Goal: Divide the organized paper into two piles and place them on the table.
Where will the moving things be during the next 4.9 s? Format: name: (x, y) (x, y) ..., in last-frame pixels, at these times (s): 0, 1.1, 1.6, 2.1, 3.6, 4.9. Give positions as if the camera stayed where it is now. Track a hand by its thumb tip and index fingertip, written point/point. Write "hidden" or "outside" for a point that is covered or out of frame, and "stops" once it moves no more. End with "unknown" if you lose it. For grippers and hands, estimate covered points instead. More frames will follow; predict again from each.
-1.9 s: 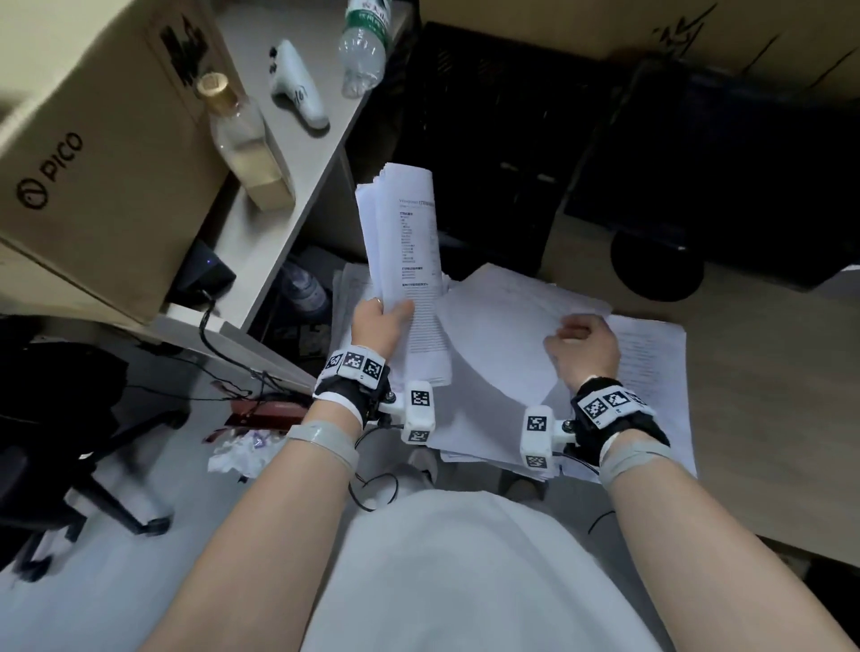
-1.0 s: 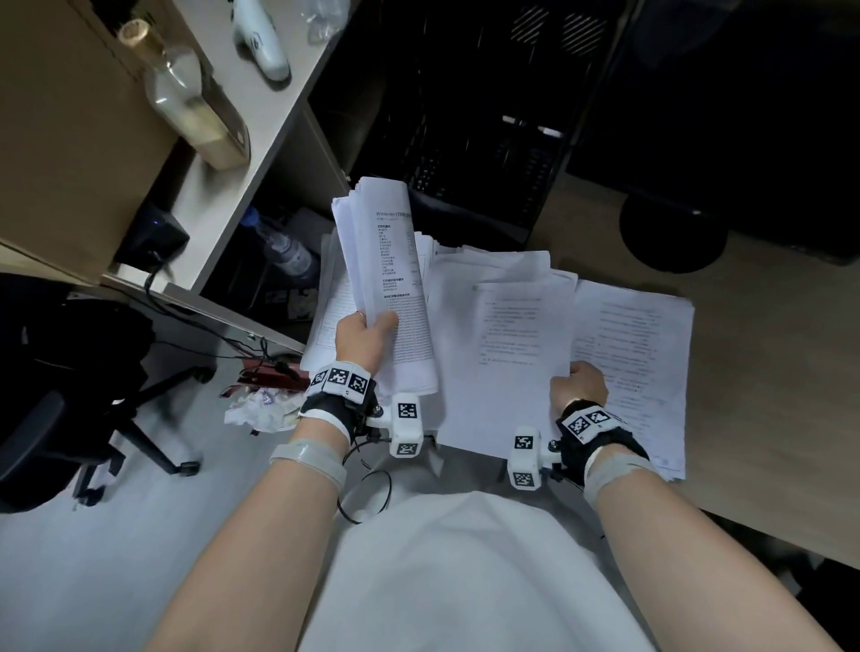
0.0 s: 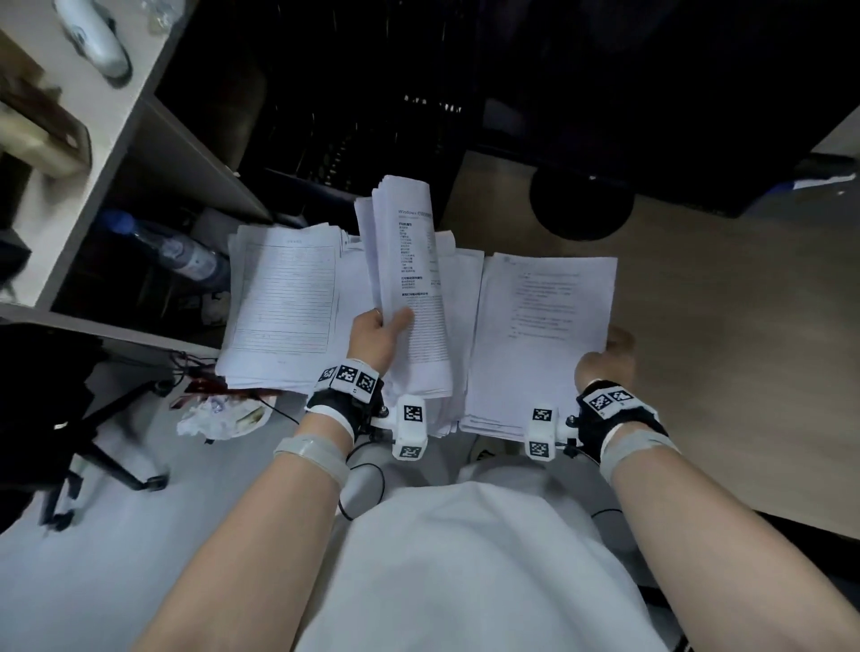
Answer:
curled bundle of papers: (408, 282) (420, 280) (458, 279) (478, 265) (410, 262) (476, 271)
sheet with a short text block: (543, 339) (556, 309) (556, 309) (556, 309) hidden hidden
printed sheet with a corner code: hidden hidden (500, 264) (515, 250) (535, 321) hidden
left hand: (408, 312)/(408, 315) (431, 305)/(432, 312) (451, 290)/(444, 315) (467, 280)/(456, 307) (398, 276)/(406, 304) (455, 294)/(440, 318)
right hand: (603, 361)/(612, 340) (423, 347)/(437, 298) (489, 337)/(488, 319) (514, 279)/(509, 288) (494, 342)/(499, 340) (593, 360)/(605, 361)

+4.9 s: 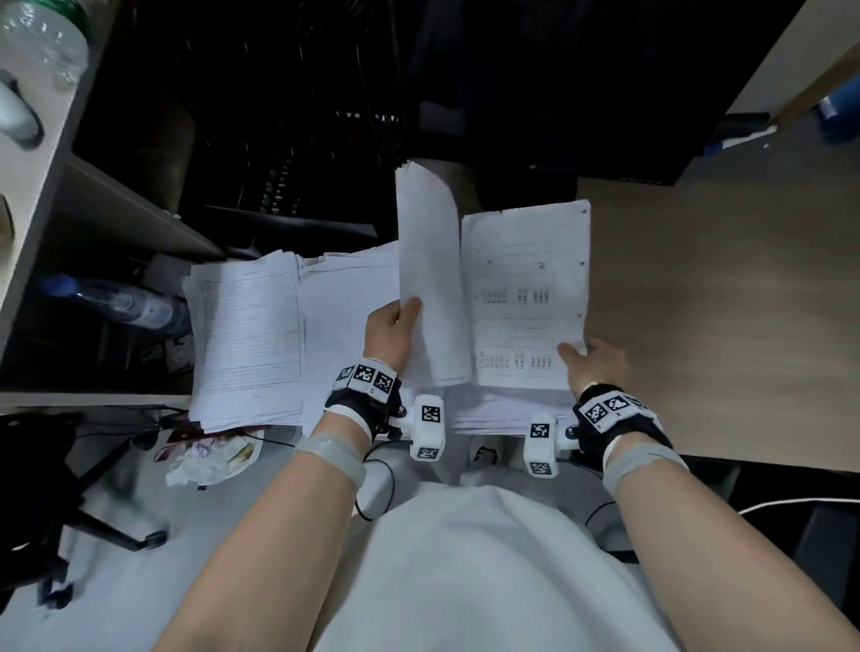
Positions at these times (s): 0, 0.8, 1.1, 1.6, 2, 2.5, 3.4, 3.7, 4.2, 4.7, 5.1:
curled bundle of papers: (431, 276) (466, 230) (466, 268) (471, 255) (443, 238) (438, 244) (265, 320) (264, 329) (290, 307) (276, 299) (291, 294)
hole-punched sheet with tables: (527, 296) (509, 302) stops
blank white sheet: hidden hidden hidden hidden (531, 247) (539, 276) (364, 330) (342, 331) (290, 294) stops
left hand: (416, 301)/(403, 329) (458, 273)/(467, 275) (461, 287)/(461, 318) (476, 282)/(489, 287) (452, 288)/(444, 301) (444, 294)/(443, 298) (281, 353)/(283, 357) (269, 347)/(277, 354) (275, 316)/(310, 338) (296, 320)/(319, 334) (296, 317)/(319, 334)
right hand: (562, 343)/(574, 341) (456, 277)/(466, 262) (497, 274)/(501, 246) (471, 293)/(489, 252) (521, 287)/(515, 287) (557, 296)/(550, 301) (435, 344)/(454, 333) (413, 362)/(435, 347) (311, 332)/(325, 299) (289, 364)/(303, 312) (311, 352)/(318, 312)

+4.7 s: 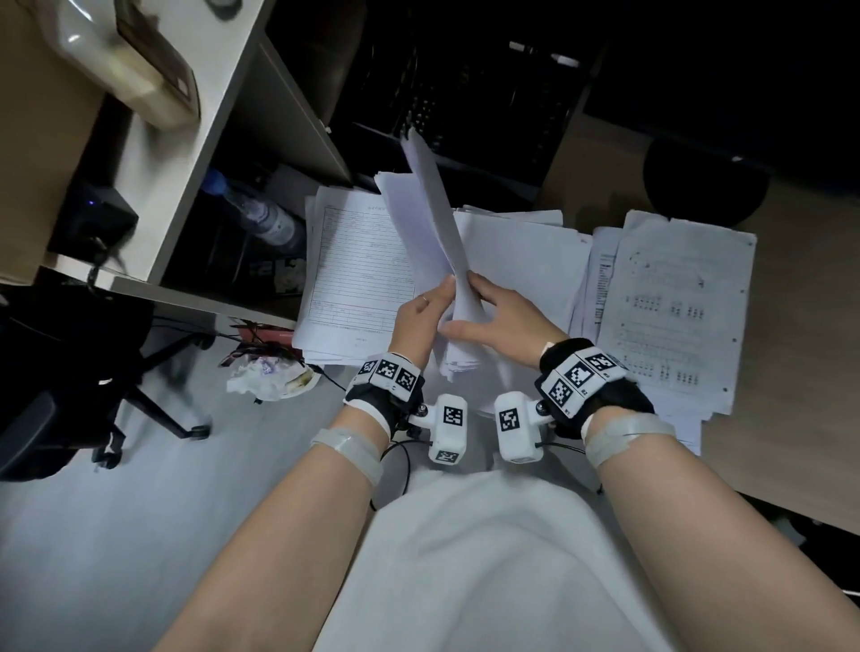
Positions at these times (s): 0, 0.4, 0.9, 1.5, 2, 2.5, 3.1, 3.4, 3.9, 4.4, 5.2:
curled bundle of papers: (437, 251) (456, 250) (461, 246) (470, 241) (464, 240) (466, 248) (469, 278) (513, 283) (592, 300) (658, 294) (651, 298)
sheet with printed paragraphs: hidden hidden hidden hidden (495, 234) (522, 243) (525, 281) (584, 287) (673, 350) (739, 346) (739, 346)
left hand: (453, 280)/(467, 299) (457, 277)/(474, 301) (452, 285)/(460, 304) (484, 288)/(489, 283) (465, 286)/(475, 284) (453, 287)/(457, 304) (458, 315)/(446, 330) (494, 310)/(475, 331) (583, 335)/(565, 362) (643, 322)/(647, 349) (641, 330)/(641, 347)
right hand: (444, 327)/(457, 272) (465, 319)/(472, 275) (486, 304)/(489, 296) (480, 293)/(490, 279) (507, 282)/(497, 288) (543, 291)/(532, 293) (533, 326)/(535, 340) (612, 342)/(604, 348) (692, 380)/(745, 377) (644, 388)/(662, 329) (686, 367)/(692, 376)

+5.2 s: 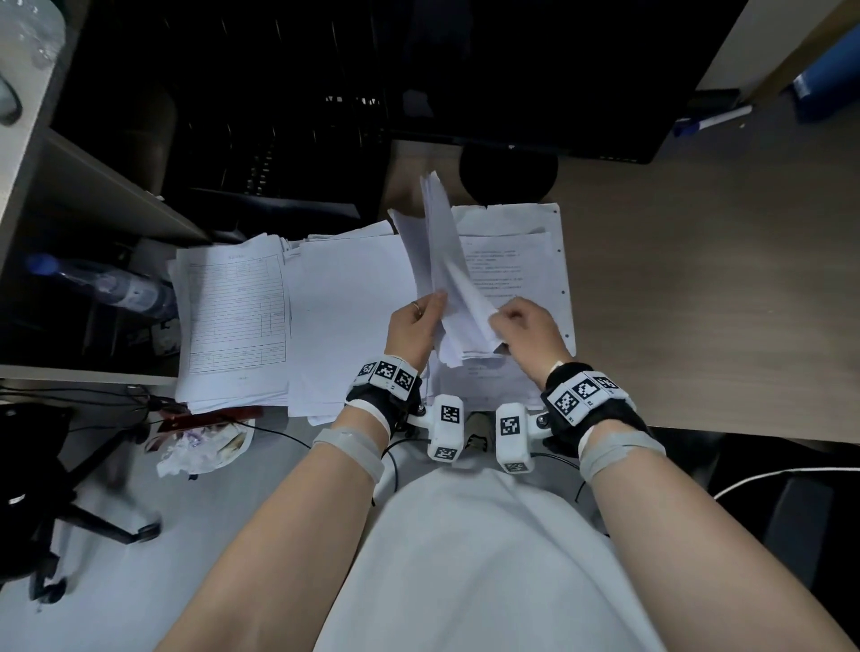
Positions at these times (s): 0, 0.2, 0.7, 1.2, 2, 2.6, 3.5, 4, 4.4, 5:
curled bundle of papers: (443, 269) (432, 271) (396, 289) (412, 277) (392, 252) (381, 266) (427, 253) (414, 261) (398, 262) (397, 257)
sheet with a few lines at one end: (473, 293) (498, 277) (499, 298) (508, 283) stops
faintly printed form sheet: hidden hidden hidden hidden hidden (460, 278) (513, 270) (514, 268) (499, 266) (510, 284)
left hand: (443, 297)/(452, 312) (424, 314)/(421, 324) (387, 321)/(377, 344) (404, 297)/(415, 300) (402, 286)/(403, 283) (370, 325)/(372, 322) (427, 307)/(436, 309) (406, 314)/(405, 320) (388, 311)/(391, 316) (383, 311)/(387, 315)
right hand: (492, 319)/(495, 325) (548, 318)/(545, 324) (533, 336)/(549, 330) (416, 339)/(428, 291) (412, 317)/(417, 288) (480, 306)/(486, 303) (448, 321)/(461, 301) (512, 335)/(572, 343) (521, 340)/(542, 328) (573, 316)/(567, 310)

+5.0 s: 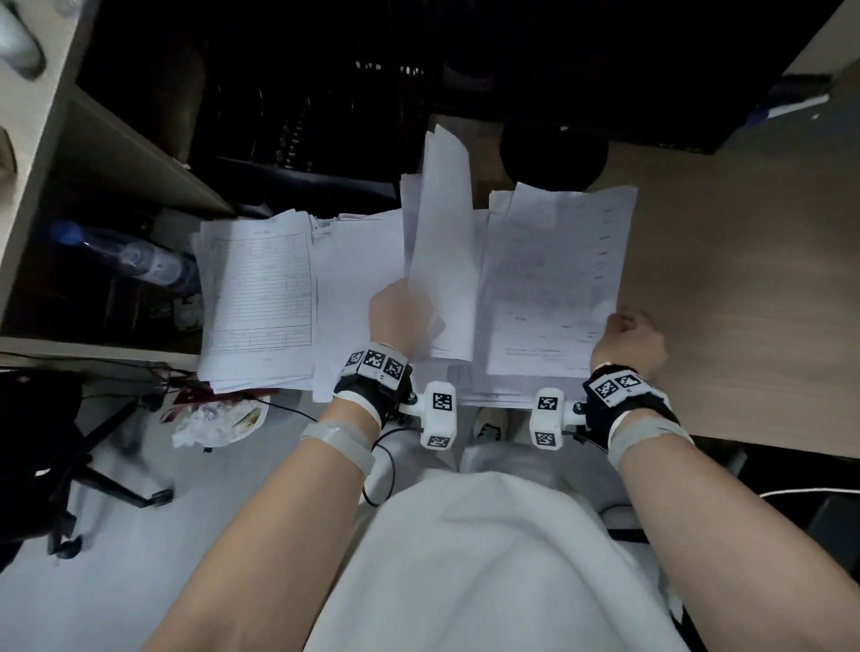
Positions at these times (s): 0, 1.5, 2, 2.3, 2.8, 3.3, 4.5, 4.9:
curled bundle of papers: (442, 245) (479, 89) (178, 173) (104, 201) (121, 200) (221, 200) (479, 229) (492, 260)
faintly printed form sheet: (558, 280) (505, 253) (365, 270) (328, 282) (302, 297) (266, 298) stops
faintly printed white sheet: hidden hidden hidden hidden hidden hidden (536, 257) (565, 299)
left hand: (423, 302)/(428, 306) (442, 237)/(441, 248) (248, 288)/(255, 280) (132, 311)/(139, 279) (119, 313)/(131, 275) (227, 277)/(242, 242) (456, 288)/(438, 249) (458, 305)/(470, 289)
right hand: (622, 317)/(615, 309) (550, 204)/(626, 135) (405, 283)/(410, 298) (359, 294)/(373, 308) (286, 301)/(296, 307) (275, 258)/(279, 230) (590, 312)/(583, 323) (576, 324)/(576, 330)

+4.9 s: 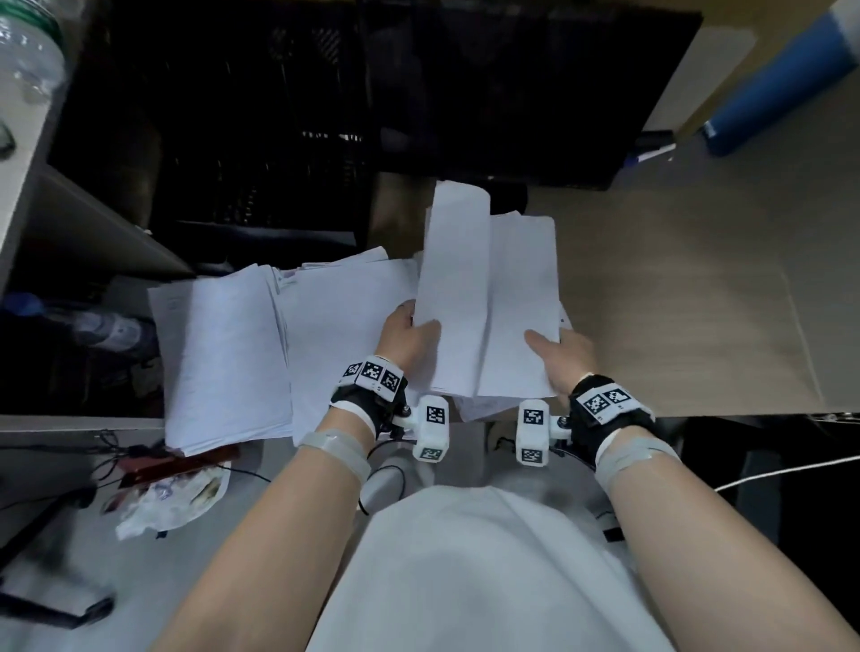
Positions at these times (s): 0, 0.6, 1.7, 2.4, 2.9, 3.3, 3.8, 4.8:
curled bundle of papers: (453, 286) (313, 300) (288, 269) (307, 268) (305, 261) (301, 274) (249, 330) (295, 310)
faintly printed white sheet: (521, 307) (406, 299) (186, 355) stops
blank white sheet: hidden hidden hidden hidden (313, 233) (365, 273) (360, 333) (359, 313)
left hand: (429, 328)/(437, 314) (307, 342)/(320, 347) (267, 291)/(242, 269) (306, 285)/(325, 299) (320, 304)/(324, 312) (303, 320)/(306, 333) (261, 378)/(265, 391) (287, 336)/(307, 351)
right hand: (529, 332)/(530, 338) (436, 327)/(442, 336) (339, 317)/(334, 284) (336, 309)/(340, 285) (336, 318)/(351, 282) (395, 305)/(404, 320) (406, 377)/(410, 374) (309, 393)/(329, 331)

